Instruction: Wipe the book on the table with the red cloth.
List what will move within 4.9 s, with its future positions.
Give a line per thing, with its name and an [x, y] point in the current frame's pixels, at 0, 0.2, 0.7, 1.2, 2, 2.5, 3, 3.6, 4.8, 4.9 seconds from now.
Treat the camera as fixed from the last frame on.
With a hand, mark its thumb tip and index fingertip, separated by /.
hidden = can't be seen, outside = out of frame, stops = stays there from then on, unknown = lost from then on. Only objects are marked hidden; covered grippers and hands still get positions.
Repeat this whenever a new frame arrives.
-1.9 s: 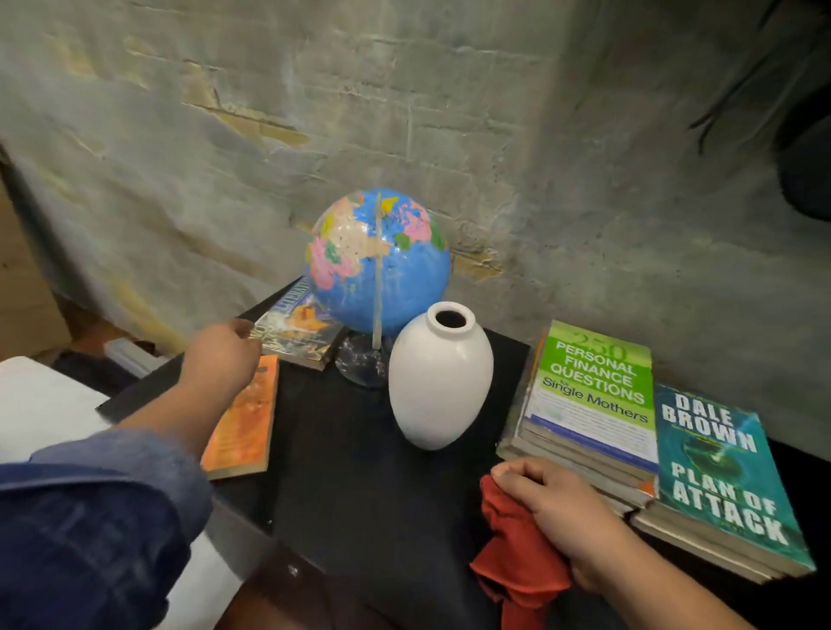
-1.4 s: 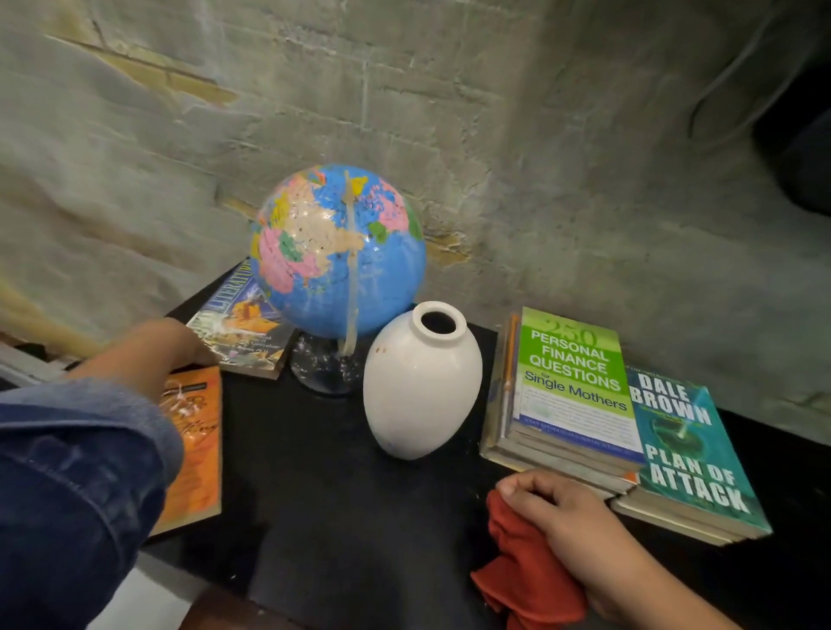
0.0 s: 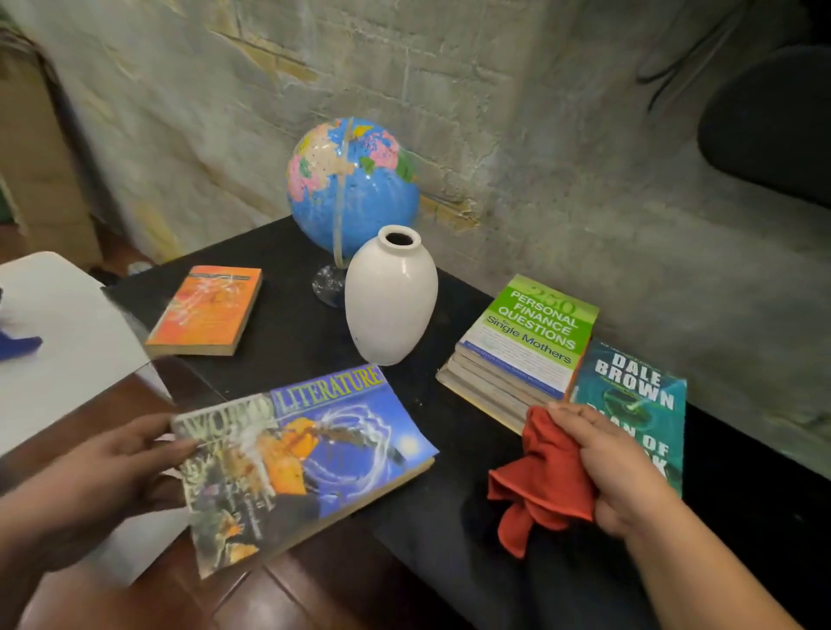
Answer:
red cloth: [543, 481] [569, 503] [526, 493] [509, 514] [502, 489] [503, 486] [467, 479] [471, 478] [479, 478] [487, 475]
blue World Literature book: [301, 461] [400, 489] [411, 486] [408, 486] [411, 480] stops
left hand: [484, 402]/[473, 403] [308, 471]/[318, 459] [349, 540]/[328, 416] [343, 558]/[327, 416] [344, 561]/[330, 412] [344, 558]/[330, 411] stops
right hand: [540, 403]/[542, 411] [560, 425]/[564, 434] [511, 502]/[513, 457] [488, 466]/[476, 455] [475, 433]/[464, 429] [468, 440]/[454, 443] [432, 450]/[416, 449] [464, 465]/[447, 465] [481, 498]/[460, 447] [480, 482]/[468, 441]

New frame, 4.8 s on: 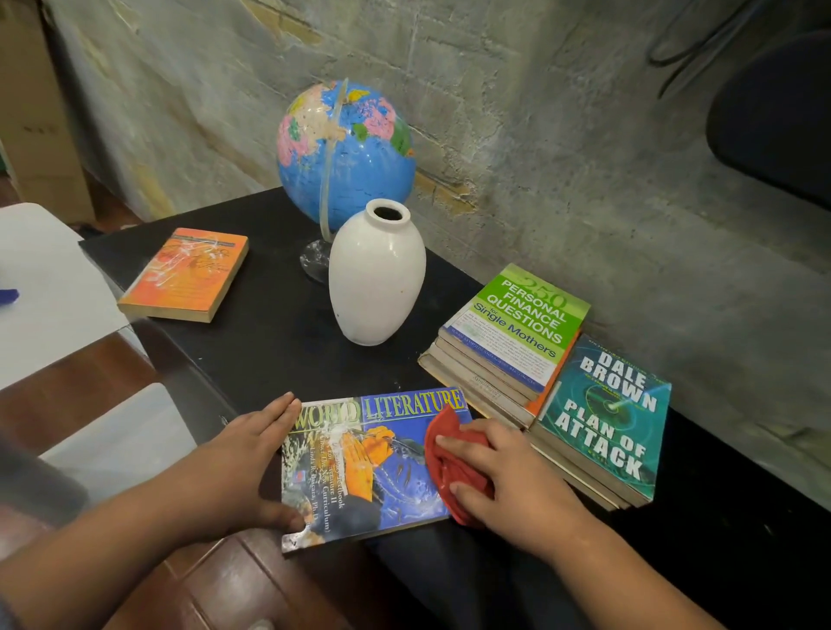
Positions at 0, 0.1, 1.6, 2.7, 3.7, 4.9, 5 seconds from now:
red cloth: [449, 465] [459, 463] [418, 445] [437, 478] [425, 485] [382, 483] [387, 474]
right hand: [449, 485]/[434, 432] [451, 470]/[443, 427] [417, 452]/[397, 424] [425, 494]/[411, 474] [412, 505]/[395, 484] [370, 494]/[355, 474] [369, 486]/[356, 465]

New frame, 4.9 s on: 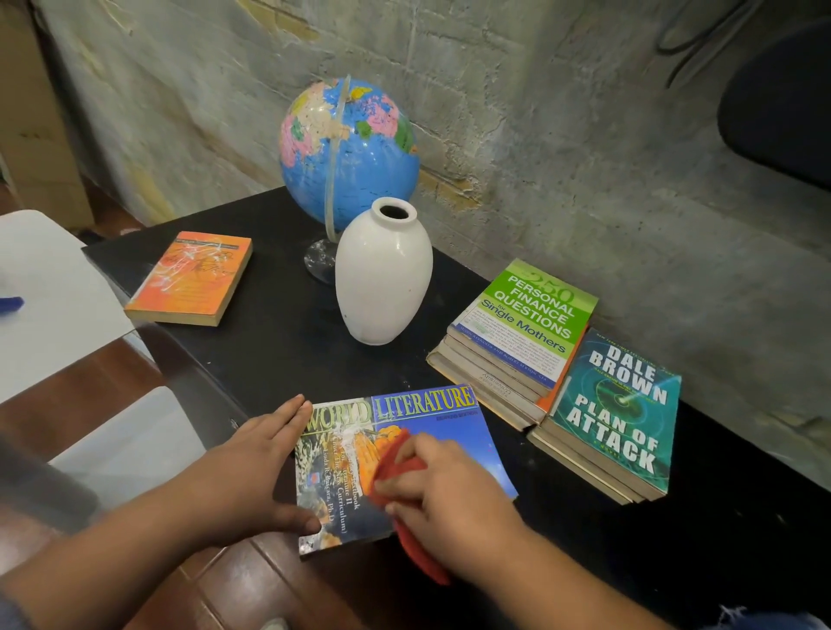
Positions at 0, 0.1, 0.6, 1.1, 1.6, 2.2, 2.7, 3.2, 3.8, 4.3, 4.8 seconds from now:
red cloth: [396, 483] [401, 474] [422, 467] [420, 461] [398, 467] [381, 459] [372, 459] [380, 454] [376, 457] [387, 473] [368, 484]
left hand: [319, 534]/[317, 392] [319, 536]/[318, 392] [312, 523]/[315, 388] [307, 432]/[322, 391] [301, 426]/[317, 405] stops
right hand: [385, 495]/[369, 475] [384, 487]/[370, 466] [403, 448]/[392, 431] [404, 431]/[395, 413] [384, 429]/[375, 408] [366, 424]/[355, 404] [361, 438]/[344, 416] [366, 427]/[353, 405] [362, 439]/[346, 418] [379, 461]/[361, 440] [356, 478]/[342, 453]

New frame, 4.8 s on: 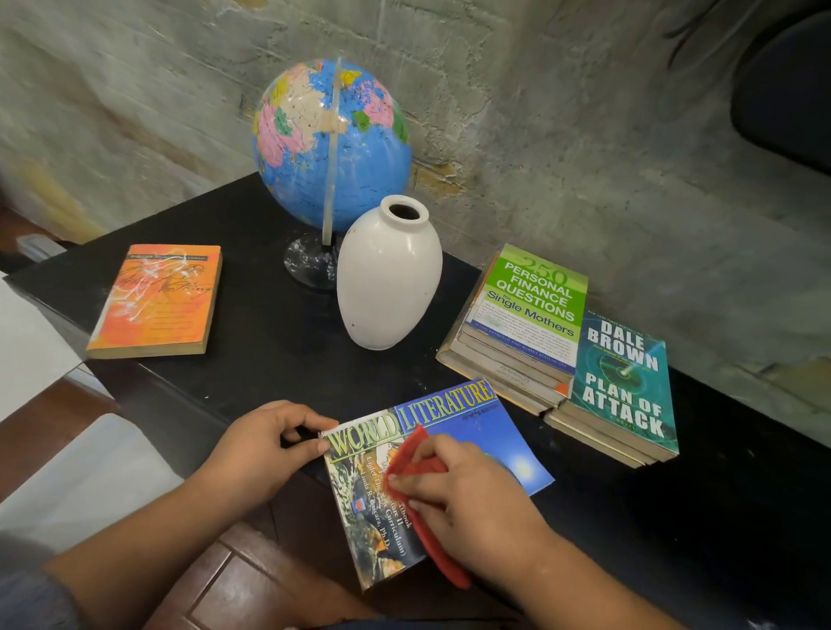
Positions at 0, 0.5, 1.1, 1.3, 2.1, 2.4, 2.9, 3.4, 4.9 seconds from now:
red cloth: [415, 500] [410, 506] [416, 507] [414, 491] [413, 482] [393, 482] [365, 495] [373, 481] [458, 472]
left hand: [327, 445]/[341, 428] [328, 445]/[342, 427] [326, 448]/[345, 433] [325, 448]/[345, 432] [328, 446]/[349, 421] [328, 445]/[348, 419] [321, 438]/[331, 433] [326, 440]/[324, 438] [325, 442]/[324, 436]
right hand: [403, 497]/[381, 473] [408, 531]/[381, 509] [412, 537]/[385, 514] [402, 506]/[378, 485] [395, 479]/[375, 450] [375, 467]/[355, 437] [355, 486]/[334, 456] [356, 436]/[341, 409] [448, 416]/[438, 386]

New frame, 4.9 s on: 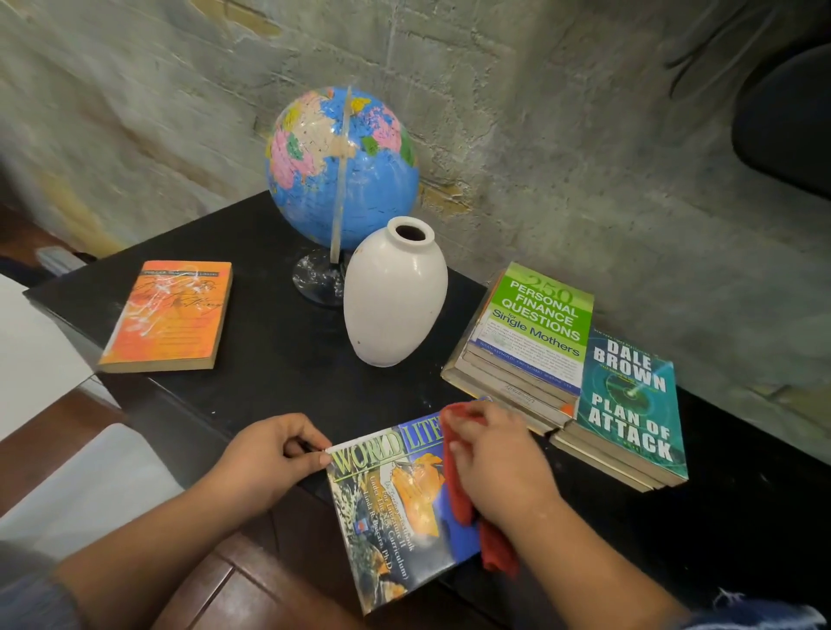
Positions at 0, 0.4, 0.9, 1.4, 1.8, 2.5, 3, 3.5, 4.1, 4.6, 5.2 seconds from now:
red cloth: [462, 494] [477, 521] [386, 485] [384, 498] [370, 493] [438, 541] [537, 517] [487, 493] [490, 485] [526, 516] [631, 564]
blue World Literature book: [428, 503] [427, 499] [432, 499] [433, 496] [437, 498] [446, 492] [438, 496] [440, 498] [434, 496] [437, 493] [447, 494]
left hand: [329, 460]/[329, 454] [329, 459]/[329, 454] [320, 477]/[334, 454] [301, 465]/[335, 444] [303, 471]/[341, 446] [351, 551]/[361, 583] [365, 572]/[368, 575] [365, 557]/[370, 547] [357, 534]/[357, 541] [357, 536]/[350, 538] [403, 529]/[355, 478]
right hand: [453, 436]/[443, 405] [455, 464]/[441, 433] [376, 462]/[362, 429] [364, 468]/[340, 441] [359, 483]/[335, 454] [426, 547]/[394, 518] [528, 483]/[504, 455] [480, 466]/[463, 432] [471, 450]/[449, 417] [513, 522]/[482, 499] [565, 494]/[572, 505]

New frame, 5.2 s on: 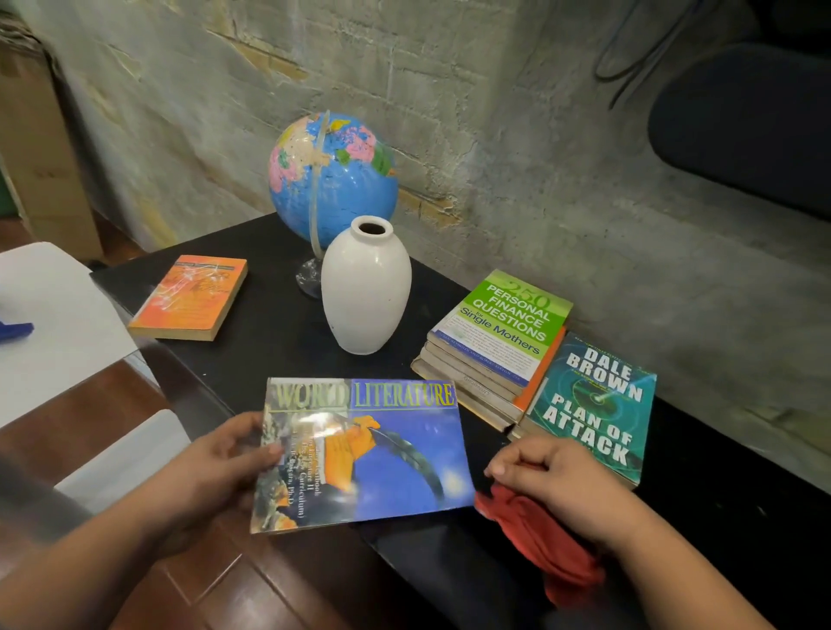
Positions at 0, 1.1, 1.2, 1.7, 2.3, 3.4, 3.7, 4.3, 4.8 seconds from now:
red cloth: [539, 543] [734, 572] [711, 542] [682, 516] [676, 514] [670, 528] [671, 532] [674, 513] [669, 516]
blue World Literature book: [366, 451] [633, 426] [623, 415] [596, 393] [594, 392] [607, 393] stops
left hand: [303, 459]/[297, 432] [546, 459]/[548, 446] [523, 448]/[530, 438] [492, 446]/[498, 440] [495, 449]/[502, 442] [553, 455]/[534, 400] [551, 463]/[537, 402] [552, 463]/[545, 400] [550, 460]/[546, 392]
right hand: [487, 472]/[490, 481] [683, 486]/[657, 461] [669, 469]/[649, 451] [632, 447]/[621, 425] [635, 444]/[631, 422] [633, 456]/[632, 418] [633, 457]/[632, 425] [642, 442]/[635, 414] [637, 449]/[634, 415]

